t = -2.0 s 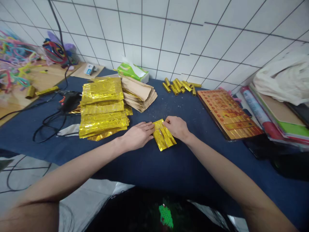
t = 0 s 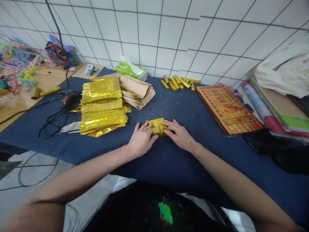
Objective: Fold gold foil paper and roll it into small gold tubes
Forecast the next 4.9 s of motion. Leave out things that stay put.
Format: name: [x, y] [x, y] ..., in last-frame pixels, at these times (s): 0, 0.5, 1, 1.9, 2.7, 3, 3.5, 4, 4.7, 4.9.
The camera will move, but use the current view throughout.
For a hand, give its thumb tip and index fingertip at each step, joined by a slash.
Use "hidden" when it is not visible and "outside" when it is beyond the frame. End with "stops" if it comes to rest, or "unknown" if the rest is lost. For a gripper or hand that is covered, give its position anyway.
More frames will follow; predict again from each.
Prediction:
left hand: [155, 136]/[153, 135] [154, 131]/[152, 129] [155, 132]/[154, 129] [158, 159]/[165, 136] [158, 159]/[164, 139] [158, 160]/[164, 139] [158, 160]/[164, 139] [159, 160]/[163, 137] [157, 161]/[164, 142] [158, 163]/[165, 142]
right hand: [165, 131]/[165, 135] [165, 130]/[164, 132] [166, 130]/[166, 131] [169, 130]/[168, 130] [168, 129]/[167, 130] [169, 128]/[168, 129] [171, 127]/[169, 129] [170, 126]/[168, 121] [157, 149]/[155, 126] [157, 151]/[156, 126]

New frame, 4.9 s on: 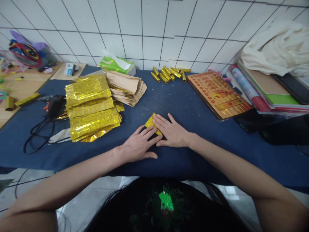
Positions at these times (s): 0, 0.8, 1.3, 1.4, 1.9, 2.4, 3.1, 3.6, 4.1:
right hand: [156, 145]/[151, 121] [159, 134]/[154, 116] [148, 131]/[145, 116] [148, 131]/[145, 115] [162, 117]/[162, 117] [158, 111]/[162, 113] [155, 120]/[152, 109] [154, 144]/[149, 121] [161, 133]/[159, 135]

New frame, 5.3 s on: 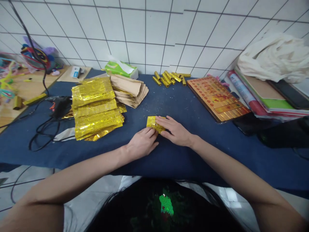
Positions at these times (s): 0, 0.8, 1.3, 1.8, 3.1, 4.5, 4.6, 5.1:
left hand: [158, 143]/[158, 135] [158, 143]/[158, 134] [155, 134]/[158, 133] [153, 127]/[157, 128] [147, 129]/[148, 128] [148, 129]/[154, 128] [149, 126]/[154, 126] [150, 119]/[153, 120]
right hand: [159, 133]/[153, 122] [162, 134]/[161, 134] [162, 131]/[161, 134] [164, 129]/[162, 130] [164, 128]/[162, 129] [162, 125]/[159, 127] [162, 123]/[159, 125] [163, 118]/[162, 120]

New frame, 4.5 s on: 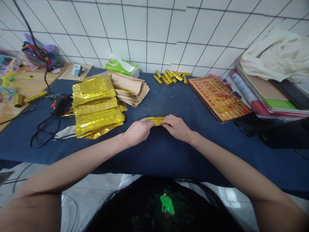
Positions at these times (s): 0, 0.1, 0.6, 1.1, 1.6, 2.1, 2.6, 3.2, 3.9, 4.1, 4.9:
small folded gold foil paper: [156, 121] [156, 120] [158, 121] [159, 121] [161, 111] [167, 106] [167, 118] stops
left hand: [149, 128]/[154, 128] [149, 125]/[155, 125] [150, 118]/[154, 119] [154, 120]/[151, 119] [157, 111]/[157, 116] [160, 105]/[161, 111] [160, 113]/[164, 114] [160, 114]/[165, 115] [158, 113]/[163, 113] [159, 113]/[164, 114] [166, 115]/[160, 119]
right hand: [162, 124]/[159, 126] [162, 122]/[159, 124] [164, 117]/[162, 120] [164, 117]/[161, 118] [170, 108]/[167, 107] [176, 103]/[172, 97] [171, 116]/[167, 119] [169, 119]/[169, 119] [169, 124]/[169, 121] [169, 123]/[170, 122] [172, 119]/[173, 122]

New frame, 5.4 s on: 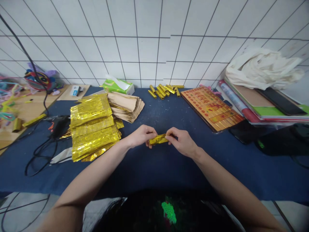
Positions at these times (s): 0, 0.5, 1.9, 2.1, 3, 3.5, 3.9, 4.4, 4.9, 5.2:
small folded gold foil paper: [158, 139] [157, 149] [162, 140] [163, 146] [163, 136] [161, 141] [160, 142] [163, 142] [162, 138] [159, 150]
left hand: [159, 136]/[157, 140] [164, 144]/[160, 149] [159, 135]/[158, 140] [160, 140]/[159, 144] [159, 128]/[156, 137] [158, 142]/[156, 143] [153, 145]/[157, 146] [160, 143]/[154, 148] [161, 135]/[161, 136] [160, 146]/[158, 150]
right hand: [167, 137]/[167, 139] [165, 145]/[165, 148] [166, 138]/[168, 140] [165, 142]/[165, 145] [170, 134]/[167, 138] [168, 139]/[165, 142] [166, 138]/[165, 143] [165, 138]/[164, 143] [166, 135]/[166, 140] [164, 145]/[165, 150]

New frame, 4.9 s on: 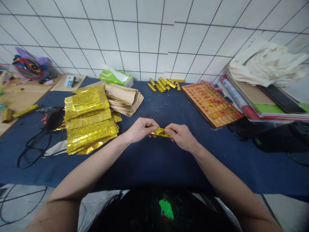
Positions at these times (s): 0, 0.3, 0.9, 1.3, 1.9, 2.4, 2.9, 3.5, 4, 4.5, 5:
small folded gold foil paper: [161, 133] [158, 144] [158, 151] [160, 150] [162, 140] [165, 141] [164, 144] [164, 144] [162, 141] [160, 134] [161, 124]
left hand: [160, 129]/[160, 131] [159, 140]/[156, 144] [154, 148]/[155, 152] [157, 148]/[158, 152] [160, 141]/[157, 143] [157, 139]/[157, 141] [158, 142]/[160, 142] [159, 139]/[160, 143] [156, 134]/[157, 138] [158, 128]/[157, 132] [157, 127]/[159, 127]
right hand: [165, 130]/[165, 135] [163, 139]/[163, 144] [162, 145]/[164, 150] [163, 143]/[165, 148] [166, 133]/[167, 136] [167, 138]/[166, 141] [169, 141]/[167, 146] [170, 143]/[167, 148] [163, 143]/[164, 144] [164, 135]/[164, 137] [169, 124]/[165, 122]

